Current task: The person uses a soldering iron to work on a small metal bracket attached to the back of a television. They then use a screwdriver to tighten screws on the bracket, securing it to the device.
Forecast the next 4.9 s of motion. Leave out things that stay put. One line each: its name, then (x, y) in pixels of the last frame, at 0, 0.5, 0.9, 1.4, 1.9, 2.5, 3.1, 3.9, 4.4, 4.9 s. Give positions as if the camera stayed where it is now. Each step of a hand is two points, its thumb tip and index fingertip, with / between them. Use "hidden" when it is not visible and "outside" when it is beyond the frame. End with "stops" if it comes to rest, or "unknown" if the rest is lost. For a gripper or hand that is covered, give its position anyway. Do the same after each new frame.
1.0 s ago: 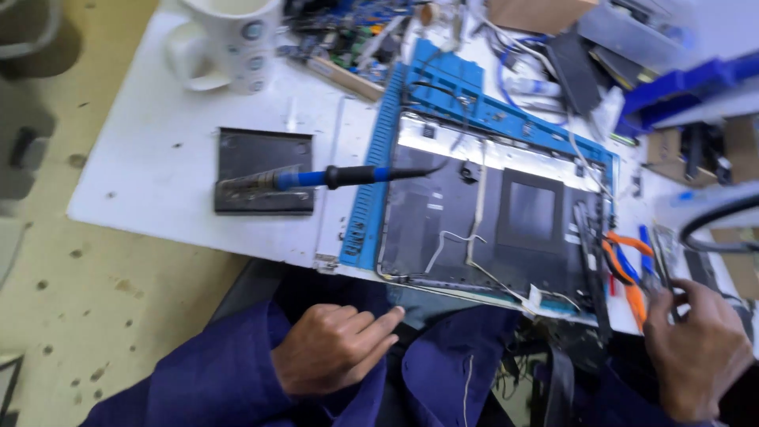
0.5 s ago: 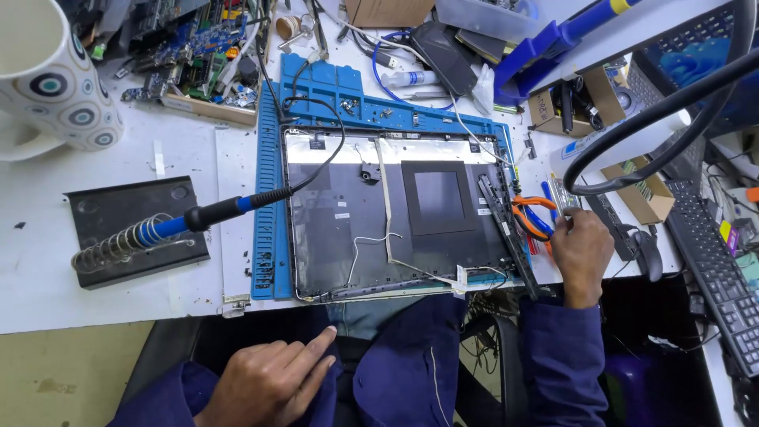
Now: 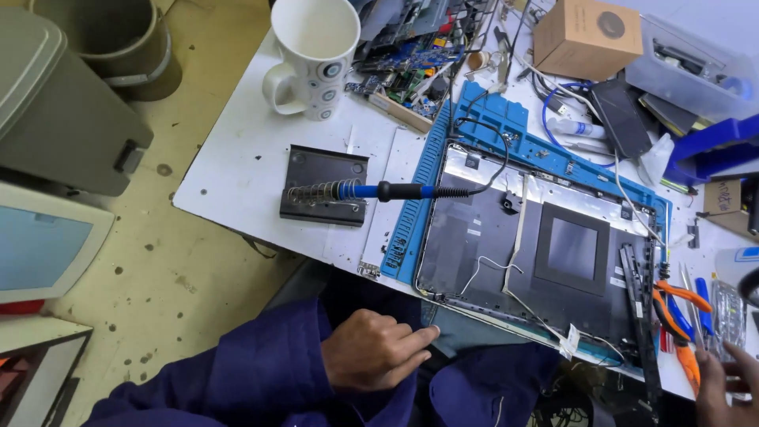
metal hinge bracket with long thin arm: (375, 216) (375, 216) (382, 216) (423, 279) (474, 305) (485, 266) (461, 215) (449, 203) (445, 204) (433, 206)
left hand: (428, 355)/(436, 330) (429, 356)/(436, 332) (393, 291)/(396, 265) (443, 335)/(450, 332) (491, 387)/(490, 390) (467, 335)/(461, 292) (454, 245)/(462, 227) (431, 244)/(446, 224) (427, 253)/(441, 233) (419, 253)/(436, 235)
right hand: (697, 349)/(724, 340) (573, 372)/(588, 339) (550, 363)/(560, 333) (520, 381)/(527, 359) (516, 405)/(491, 370) (506, 370)/(486, 340) (463, 289)/(462, 278) (442, 304)/(439, 292) stops

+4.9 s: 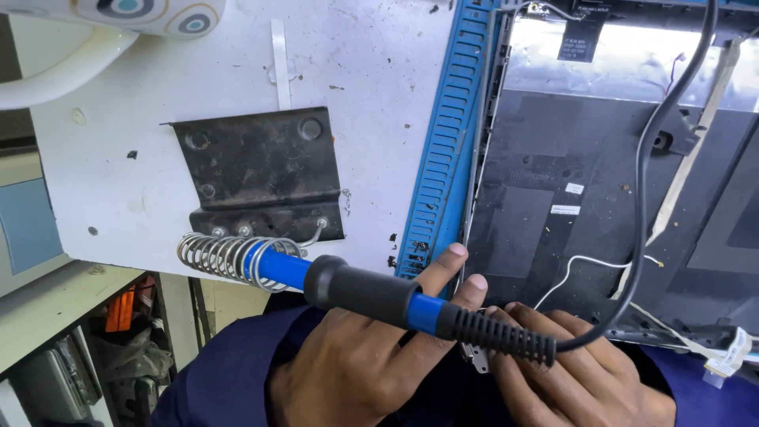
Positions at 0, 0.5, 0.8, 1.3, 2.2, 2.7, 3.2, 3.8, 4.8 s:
left hand: (446, 310)/(477, 281) (457, 317)/(479, 278) (468, 315)/(470, 271) (484, 318)/(481, 273) (495, 320)/(483, 273) (490, 316)/(480, 277) (480, 314)/(478, 274) (483, 319)/(477, 277) (435, 297)/(433, 306)
right hand: (492, 346)/(487, 344) (488, 334)/(480, 340) (487, 342)/(481, 346) (492, 355)/(490, 355) (493, 357)/(490, 352) (492, 360)/(488, 352) (491, 361)/(487, 351) (491, 362)/(486, 350) (476, 365)/(472, 360)

